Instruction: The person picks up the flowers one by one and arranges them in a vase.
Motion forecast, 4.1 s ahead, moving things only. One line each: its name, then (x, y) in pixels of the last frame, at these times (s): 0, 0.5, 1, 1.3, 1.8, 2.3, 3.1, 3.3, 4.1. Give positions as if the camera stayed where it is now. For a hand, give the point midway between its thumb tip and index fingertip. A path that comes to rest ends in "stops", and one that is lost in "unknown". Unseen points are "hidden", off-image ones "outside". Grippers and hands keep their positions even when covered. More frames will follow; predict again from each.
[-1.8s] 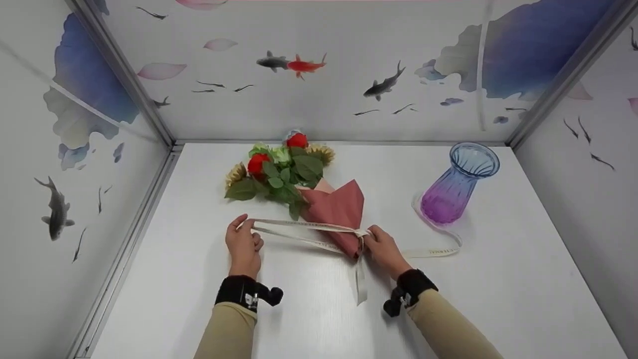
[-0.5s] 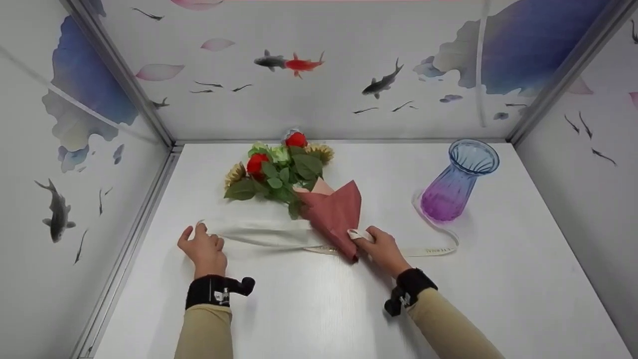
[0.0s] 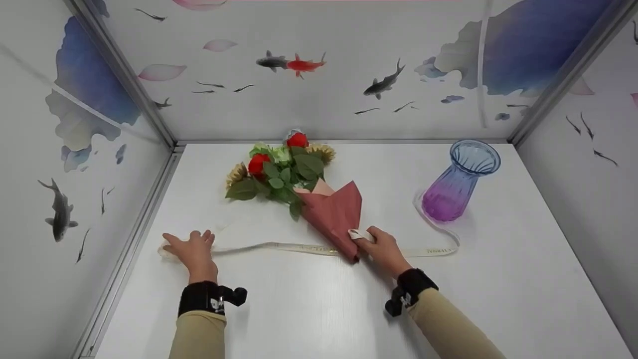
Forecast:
cream ribbon: (284, 246) (292, 248) (269, 246) (273, 247) (269, 250) (269, 249) (268, 249) (266, 249) (247, 249)
left hand: (187, 236) (288, 216) (338, 236) (347, 249) (340, 253) stops
right hand: (362, 240) (363, 240) (363, 240) (364, 240) (388, 235) (423, 232) (419, 223) (400, 222) (354, 246)

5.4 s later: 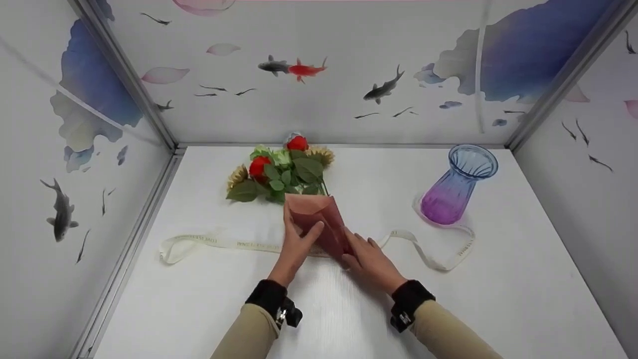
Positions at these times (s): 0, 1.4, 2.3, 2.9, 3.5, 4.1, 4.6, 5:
pink wrapping paper: (321, 224) (320, 228) (320, 233) (320, 233) (328, 232) (340, 228) (348, 226) (350, 226)
left hand: (308, 212) (301, 241) (306, 255) (309, 254) (309, 256) (298, 269) (304, 265) (301, 263)
right hand: (348, 243) (349, 244) (343, 231) (332, 225) (360, 218) (382, 219) (403, 226) (405, 228)

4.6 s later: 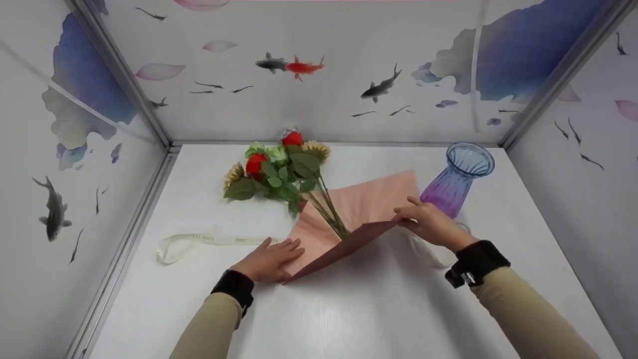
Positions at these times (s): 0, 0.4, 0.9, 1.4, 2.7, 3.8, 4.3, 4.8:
pink wrapping paper: (347, 224) (349, 224) (352, 232) (351, 238) (340, 242) stops
left hand: (302, 263) (300, 261) (300, 263) (301, 271) (292, 278) stops
right hand: (402, 223) (404, 226) (411, 232) (409, 241) (402, 241) (460, 199) (472, 177) (459, 179)

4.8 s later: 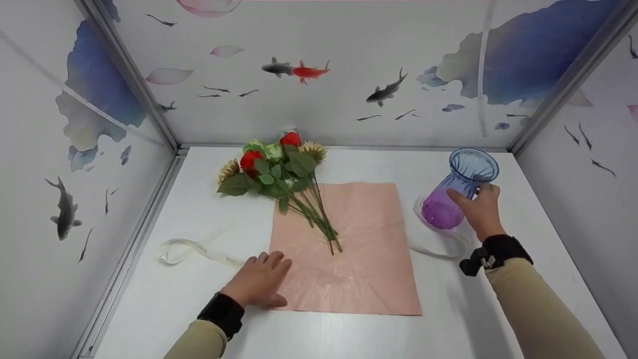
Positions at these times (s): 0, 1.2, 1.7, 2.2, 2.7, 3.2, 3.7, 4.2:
pink wrapping paper: (342, 246) (342, 246) (342, 246) (342, 246) (331, 253) (319, 264) (315, 271) (311, 274)
blue and purple glass vase: (458, 189) (430, 199) (430, 200) (429, 200) (430, 200) (429, 199) (429, 199) hidden
pale yellow sunflower: (313, 155) (313, 155) (313, 155) (314, 155) (313, 158) (316, 165) (321, 174) (321, 177)
left hand: (294, 282) (321, 234) (343, 233) (345, 242) (336, 244) (327, 248) (322, 257) (318, 259)
right hand: (465, 185) (436, 195) stops

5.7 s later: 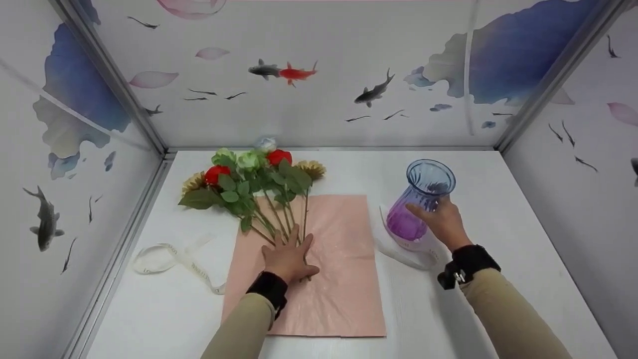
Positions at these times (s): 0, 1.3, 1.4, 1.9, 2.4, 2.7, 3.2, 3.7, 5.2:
pale yellow sunflower: (310, 173) (309, 175) (312, 173) (326, 178) (336, 233) (327, 235) (328, 233) (327, 230) (330, 223)
left hand: (321, 252) (309, 228) (310, 229) (304, 234) (290, 258) (292, 258) (306, 259) (308, 257) (306, 244)

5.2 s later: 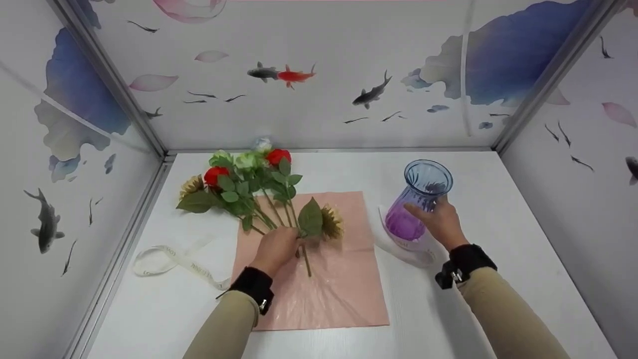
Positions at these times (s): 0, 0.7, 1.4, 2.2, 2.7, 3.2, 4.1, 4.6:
blue and purple glass vase: (417, 200) (416, 200) (417, 200) (417, 200) (417, 201) (412, 203) (400, 204) (399, 204)
pale yellow sunflower: (329, 223) (309, 135) (253, 133) (259, 127) (293, 131) (311, 133) (356, 143) (375, 157)
left hand: (305, 244) (309, 186) (302, 170) (321, 150) (349, 150) (362, 156) (384, 164) (392, 179)
right hand: (422, 197) (422, 197) (423, 198) (424, 197) (422, 197) (417, 199) (404, 201) (403, 201)

